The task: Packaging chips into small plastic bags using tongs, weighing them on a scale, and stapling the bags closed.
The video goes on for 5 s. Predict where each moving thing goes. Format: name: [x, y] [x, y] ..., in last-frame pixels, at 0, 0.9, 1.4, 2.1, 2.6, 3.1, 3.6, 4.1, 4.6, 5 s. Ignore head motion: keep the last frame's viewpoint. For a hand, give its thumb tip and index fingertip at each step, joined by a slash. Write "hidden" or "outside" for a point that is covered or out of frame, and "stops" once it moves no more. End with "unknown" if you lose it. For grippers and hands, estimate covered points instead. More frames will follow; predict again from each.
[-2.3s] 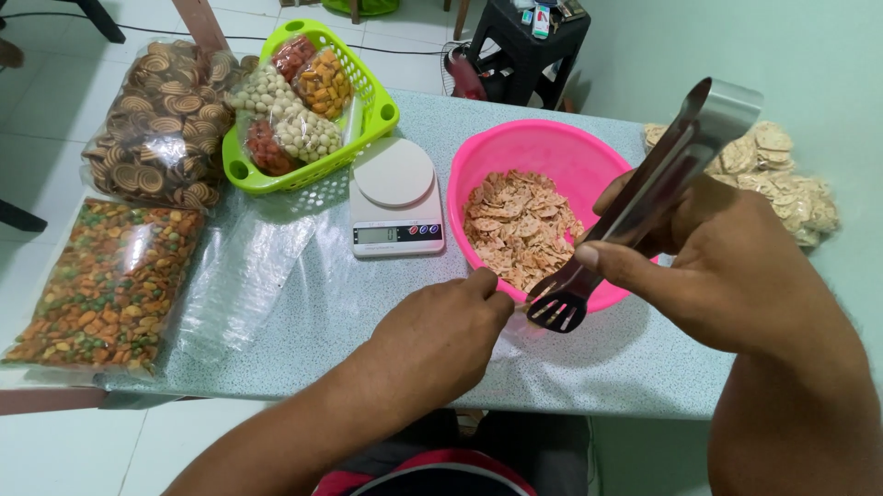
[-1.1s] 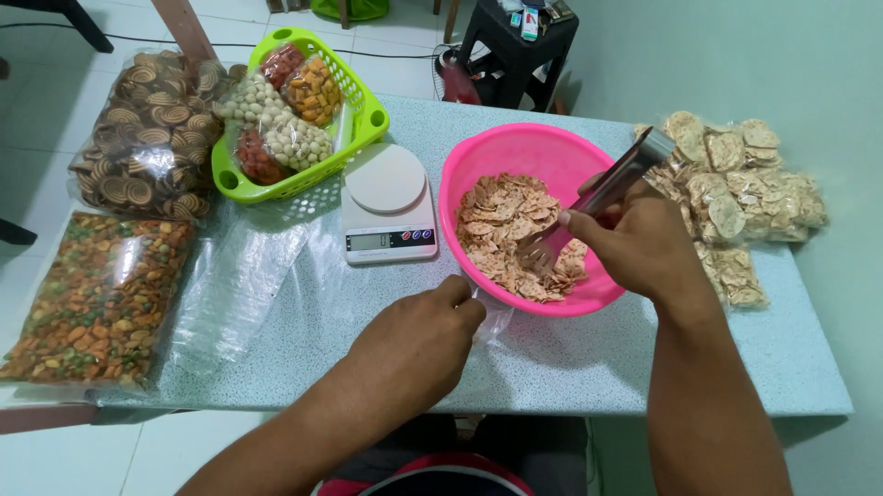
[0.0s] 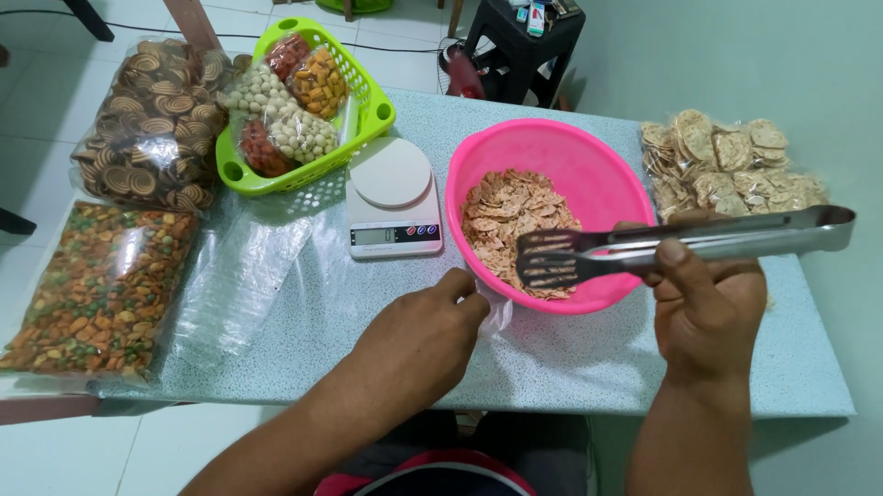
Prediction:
metal tongs: [683, 245] [650, 214] [712, 186] [627, 183] [588, 184] [681, 182] [723, 213] [709, 231] [725, 205] [718, 186]
small clear plastic bag: [495, 310] [494, 312] [501, 316] [520, 325] [494, 332] [511, 322] [516, 322] [514, 316] [509, 320] [504, 315]
left hand: [459, 329]/[479, 314] [460, 328]/[475, 313] [461, 328]/[485, 306] [475, 323]/[482, 320] [475, 333]/[480, 328] [478, 324]/[474, 327] [484, 322]/[486, 320] [481, 313]/[492, 308] stops
right hand: [664, 240]/[674, 214] [613, 212]/[621, 208] [652, 215]/[661, 190] [579, 206]/[594, 183] [558, 193]/[578, 187] [637, 188]/[658, 169] [724, 194]/[729, 181] [714, 213]/[712, 206] [677, 203]/[696, 188] [658, 195]/[683, 181]

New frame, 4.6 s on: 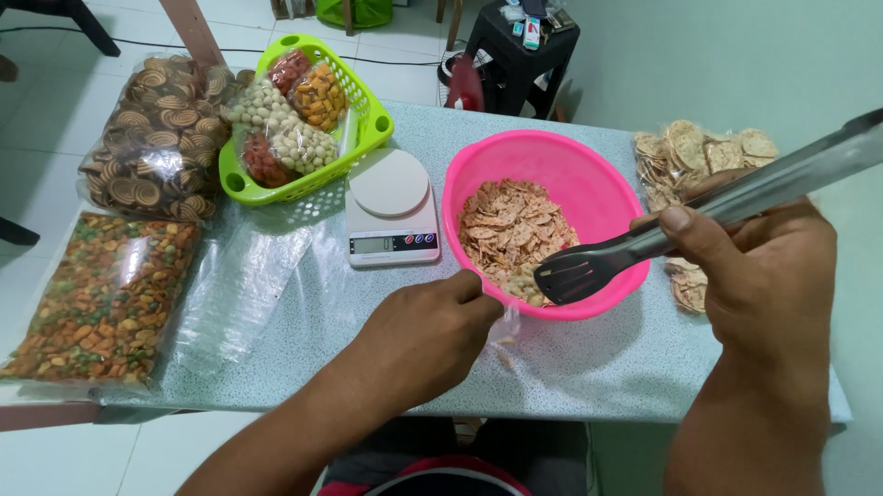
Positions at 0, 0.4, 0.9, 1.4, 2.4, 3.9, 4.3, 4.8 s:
metal tongs: [711, 212] [703, 193] [648, 173] [678, 184] [661, 190] [606, 213] [713, 165] [628, 172]
small clear plastic bag: [505, 325] [501, 320] [504, 320] [501, 320] [492, 305] stops
left hand: [473, 320]/[488, 313] [474, 316]/[476, 315] [477, 321]/[493, 311] [468, 322]/[477, 317] [462, 306]/[486, 293] [463, 306]/[478, 298] [465, 310]/[483, 305] [464, 316]/[474, 310]
right hand: [664, 210]/[683, 196] [646, 202]/[670, 189] [574, 207]/[607, 186] [629, 185]/[654, 183] [627, 188]/[644, 179] [566, 229]/[573, 208] [671, 160]/[703, 129] [598, 177]/[620, 151]

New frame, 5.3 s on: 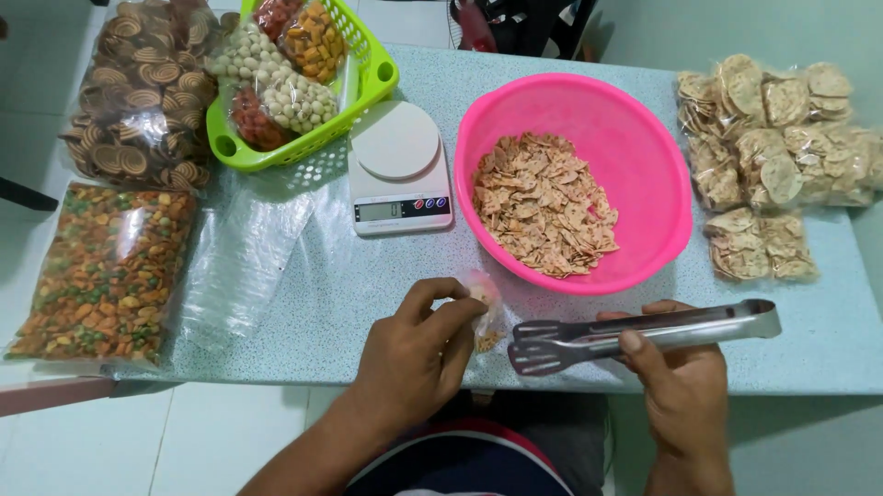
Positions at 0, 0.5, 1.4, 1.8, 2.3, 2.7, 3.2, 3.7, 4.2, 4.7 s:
metal tongs: [643, 335] [608, 323] [526, 311] [559, 307] [578, 345] [567, 338] [561, 321] [564, 320] [573, 319] [830, 245]
small clear plastic bag: [484, 304] [490, 301] [509, 333] [514, 317] [511, 325] [502, 322] [508, 334] [500, 339] [496, 308] [518, 315]
left hand: [469, 324]/[479, 307] [462, 313]/[474, 300] [488, 325]/[507, 313] [493, 350]/[480, 256] [512, 378]/[524, 324] [521, 363]/[523, 330] [508, 342]/[518, 333] [516, 369]/[528, 341] [509, 331]/[515, 319] [506, 331]/[513, 321]
right hand: [625, 337]/[647, 315] [592, 317]/[612, 308] [561, 352]/[535, 294] [573, 337]/[584, 322] [581, 358]/[579, 344] [581, 353]/[573, 337] [581, 338]/[581, 328] [583, 339]/[584, 327] [604, 347]/[605, 331] outside/[867, 195]

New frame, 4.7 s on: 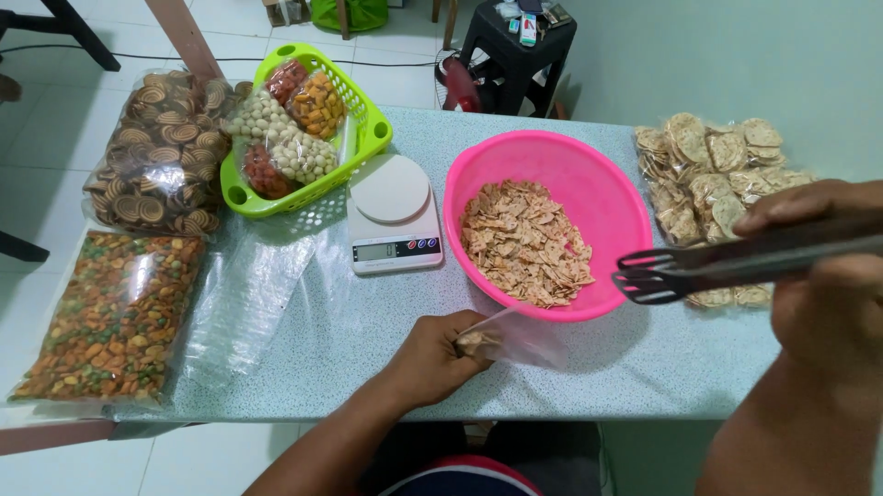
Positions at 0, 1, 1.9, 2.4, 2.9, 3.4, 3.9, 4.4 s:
metal tongs: [752, 259] [616, 238] [708, 244] [690, 266] [696, 250] [605, 229] [718, 229] [708, 243]
small clear plastic bag: [508, 339] [502, 334] [506, 335] [500, 330] stops
right hand: [845, 281]/[777, 220] [575, 265]/[575, 249] [696, 243]/[712, 214] [637, 284]/[666, 241] [650, 257]/[683, 216] [558, 258]/[570, 232] [686, 232]/[705, 205] [671, 263]/[685, 206]

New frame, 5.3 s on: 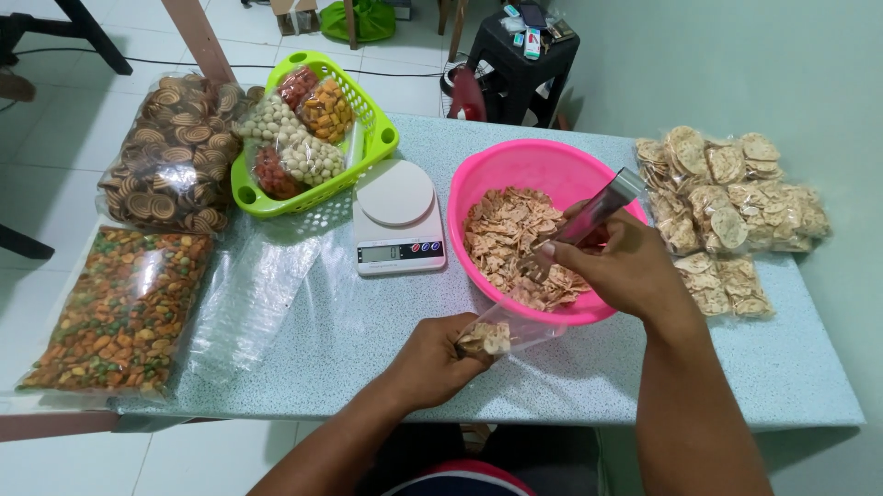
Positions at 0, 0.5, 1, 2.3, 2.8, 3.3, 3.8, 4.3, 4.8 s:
metal tongs: [584, 225] [622, 205] [714, 220] [696, 240] [586, 218] [679, 202] [706, 242] [580, 238] [725, 208]
right hand: [543, 247]/[555, 243] [577, 225]/[583, 219] [689, 216]/[701, 195] [646, 255]/[658, 217] [541, 247]/[561, 224] [616, 227]/[623, 206] [676, 263]/[689, 207] [559, 268]/[572, 251] [665, 219]/[678, 196]

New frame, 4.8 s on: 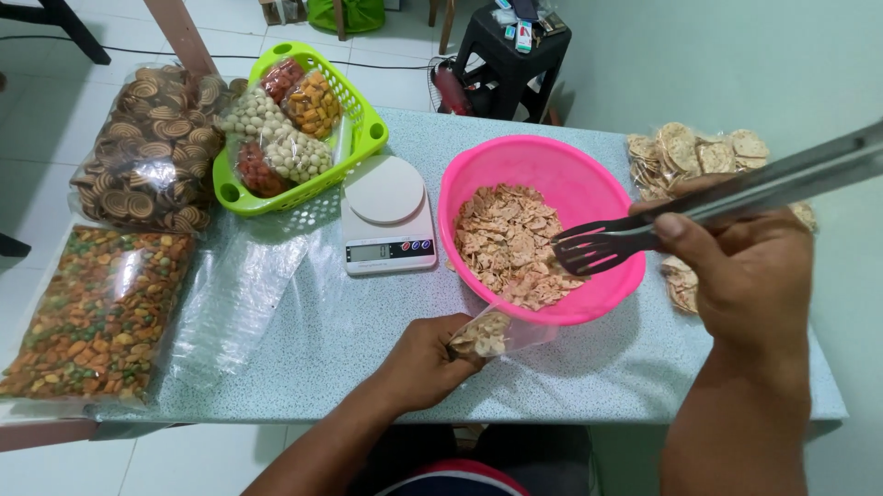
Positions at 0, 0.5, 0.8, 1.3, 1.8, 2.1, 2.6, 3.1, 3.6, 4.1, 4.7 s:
metal tongs: [717, 207] [694, 242] [650, 210] [598, 217] [699, 208] [686, 215] [556, 203] [665, 174] [681, 199] [595, 190] [609, 187]
small clear plastic bag: [498, 332] [489, 329] [488, 321] [453, 297] [481, 314] [478, 312] stops
left hand: [487, 357]/[491, 349] [486, 356]/[491, 349] [487, 358]/[492, 337] [478, 336]/[470, 328] [482, 349]/[491, 316] [479, 346]/[485, 319] [472, 344]/[473, 321] [475, 348]/[478, 324] stops
right hand: [658, 219]/[671, 195] [646, 264]/[664, 212] [598, 223]/[615, 209] [561, 245]/[574, 226] [652, 216]/[666, 190] [628, 240]/[648, 187] [523, 240]/[541, 214] [604, 204]/[615, 182] [613, 251]/[619, 202] [554, 224]/[577, 198] [569, 215]/[577, 198]

